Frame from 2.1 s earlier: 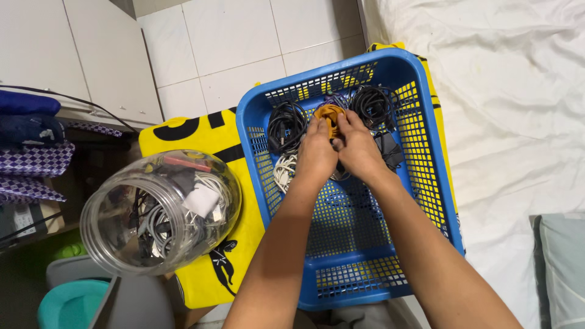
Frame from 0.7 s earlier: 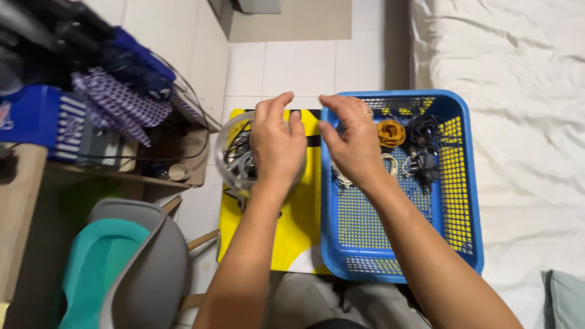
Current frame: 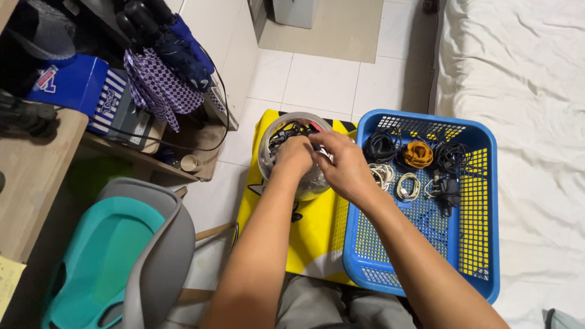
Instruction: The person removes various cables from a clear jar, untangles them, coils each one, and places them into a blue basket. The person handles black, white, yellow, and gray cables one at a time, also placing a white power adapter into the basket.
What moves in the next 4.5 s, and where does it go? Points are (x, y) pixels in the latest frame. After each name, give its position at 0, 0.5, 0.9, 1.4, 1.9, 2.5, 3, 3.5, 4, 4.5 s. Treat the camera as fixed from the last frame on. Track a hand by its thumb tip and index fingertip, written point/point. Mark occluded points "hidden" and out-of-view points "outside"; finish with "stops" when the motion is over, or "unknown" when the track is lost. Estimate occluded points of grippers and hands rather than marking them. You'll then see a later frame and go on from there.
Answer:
white power adapter: hidden hidden hidden (313, 133) (343, 128) (382, 172) (368, 194) (360, 191) (364, 192) (366, 212)
left hand: (309, 154)/(305, 151) (314, 162)/(302, 154) (318, 161)/(301, 149) (314, 147)/(299, 132) (338, 138)/(327, 131) (373, 171)/(369, 166) (366, 197)/(361, 192) (370, 206)/(355, 194) (371, 200)/(366, 191) (333, 143)/(329, 127)
right hand: (315, 156)/(312, 139) (320, 157)/(315, 142) (322, 159)/(315, 143) (321, 153)/(328, 122) (357, 141)/(364, 117) (392, 178)/(398, 164) (373, 198)/(378, 191) (364, 201)/(364, 191) (372, 191)/(373, 181) (347, 145)/(348, 131)

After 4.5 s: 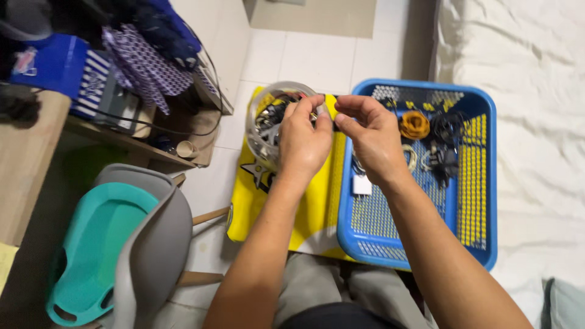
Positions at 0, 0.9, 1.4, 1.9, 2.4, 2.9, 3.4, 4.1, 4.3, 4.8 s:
gray cable: (270, 137) (288, 119) (302, 106) (316, 103) (346, 96) (337, 120) (342, 129) (341, 131) (332, 134) (336, 135)
left hand: (324, 116)/(320, 100) (304, 126)/(292, 122) (285, 115)/(281, 101) (288, 102)/(280, 91) (329, 149)/(326, 148) (324, 123)/(321, 119) (335, 136)/(330, 133) (341, 132)/(320, 81) (337, 117)/(334, 104) (330, 112)/(320, 106)
right hand: (338, 117)/(339, 103) (306, 122)/(300, 112) (309, 122)/(314, 89) (326, 110)/(320, 102) (363, 106)/(354, 100) (350, 132)/(343, 115) (355, 139)/(345, 125) (354, 138)/(345, 134) (364, 140)/(359, 136) (348, 164)/(358, 153)

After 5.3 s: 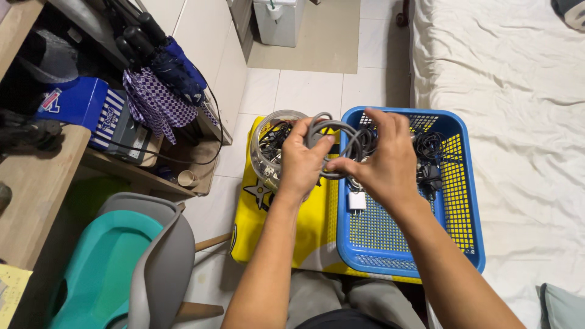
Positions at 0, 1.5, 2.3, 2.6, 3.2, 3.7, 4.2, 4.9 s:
gray cable: (334, 146) (336, 162) (348, 162) (349, 179) (328, 174) (310, 150) (320, 143) (318, 153)
left hand: (332, 136)/(328, 121) (333, 149)/(335, 142) (324, 132)/(342, 126) (321, 139)/(355, 144) (328, 153)/(334, 151) (299, 128)/(300, 111) (303, 148)/(302, 120) (312, 141)/(309, 128)
right hand: (335, 166)/(372, 117) (356, 127)/(355, 121) (364, 133)/(354, 131) (342, 146)/(334, 142) (338, 150)/(342, 149) (330, 177)/(329, 181) (359, 150)/(354, 154) (344, 156)/(344, 155)

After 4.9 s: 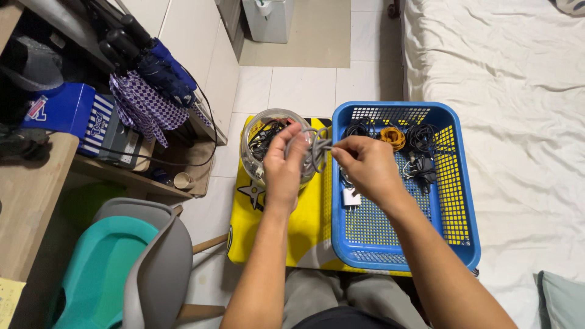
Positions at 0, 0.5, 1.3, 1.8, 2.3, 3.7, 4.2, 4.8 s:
gray cable: (311, 152) (325, 160) (320, 166) (327, 164) (328, 173) (329, 183) (319, 188) (311, 197)
left hand: (304, 140)/(301, 127) (321, 157)/(323, 143) (314, 167)/(313, 166) (327, 179)/(324, 173) (329, 174)/(328, 160) (315, 158)/(321, 151) (299, 158)/(316, 135) (330, 137)/(340, 133)
right hand: (337, 154)/(337, 153) (346, 135)/(340, 124) (368, 130)/(363, 131) (389, 117)/(387, 112) (336, 161)/(329, 155) (373, 125)/(366, 123) (370, 132)/(364, 126) (333, 190)/(332, 180)

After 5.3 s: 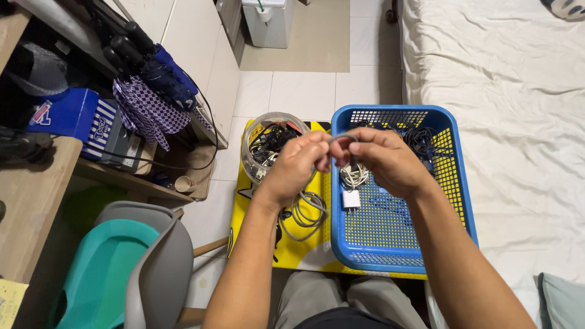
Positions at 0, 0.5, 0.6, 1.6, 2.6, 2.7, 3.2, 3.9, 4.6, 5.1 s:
gray cable: (313, 187) (342, 145) (349, 137) (350, 165) (329, 182) (332, 181) (352, 149) (346, 145) (349, 175) (352, 148)
left hand: (326, 144)/(338, 153) (338, 143)/(345, 140) (339, 151)/(349, 155) (355, 205)/(357, 199) (343, 144)/(342, 147) (341, 143)/(342, 145) (328, 142)/(338, 148) (355, 170)/(348, 166) (346, 150)/(344, 148) (330, 147)/(343, 150)
right hand: (352, 146)/(335, 141) (367, 136)/(352, 139) (372, 126)/(357, 125) (345, 142)/(335, 132) (349, 159)/(332, 169) (348, 155)/(334, 166) (379, 127)/(358, 133) (344, 138)/(335, 136) (369, 142)/(340, 165) (377, 127)/(355, 131)

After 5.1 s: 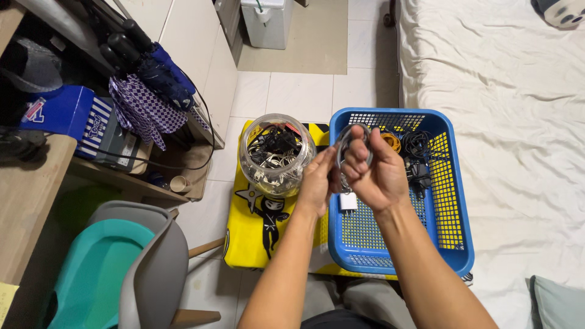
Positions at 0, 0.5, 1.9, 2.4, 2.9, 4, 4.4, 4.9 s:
gray cable: (353, 151) (358, 138) (347, 172) (355, 143) (346, 141) (348, 151) (352, 132) (342, 140)
left hand: (330, 149)/(344, 152) (347, 174)/(352, 186) (336, 148)/(339, 147) (333, 165)/(343, 167) (351, 185)/(345, 185) (327, 145)/(336, 140) (341, 170)/(347, 178) (352, 177)/(341, 178)
right hand: (379, 130)/(357, 133) (370, 119)/(355, 117) (367, 145)/(347, 167) (387, 119)/(360, 128) (348, 129)/(339, 129) (382, 123)/(345, 139) (371, 113)/(347, 112) (348, 127)/(335, 123)

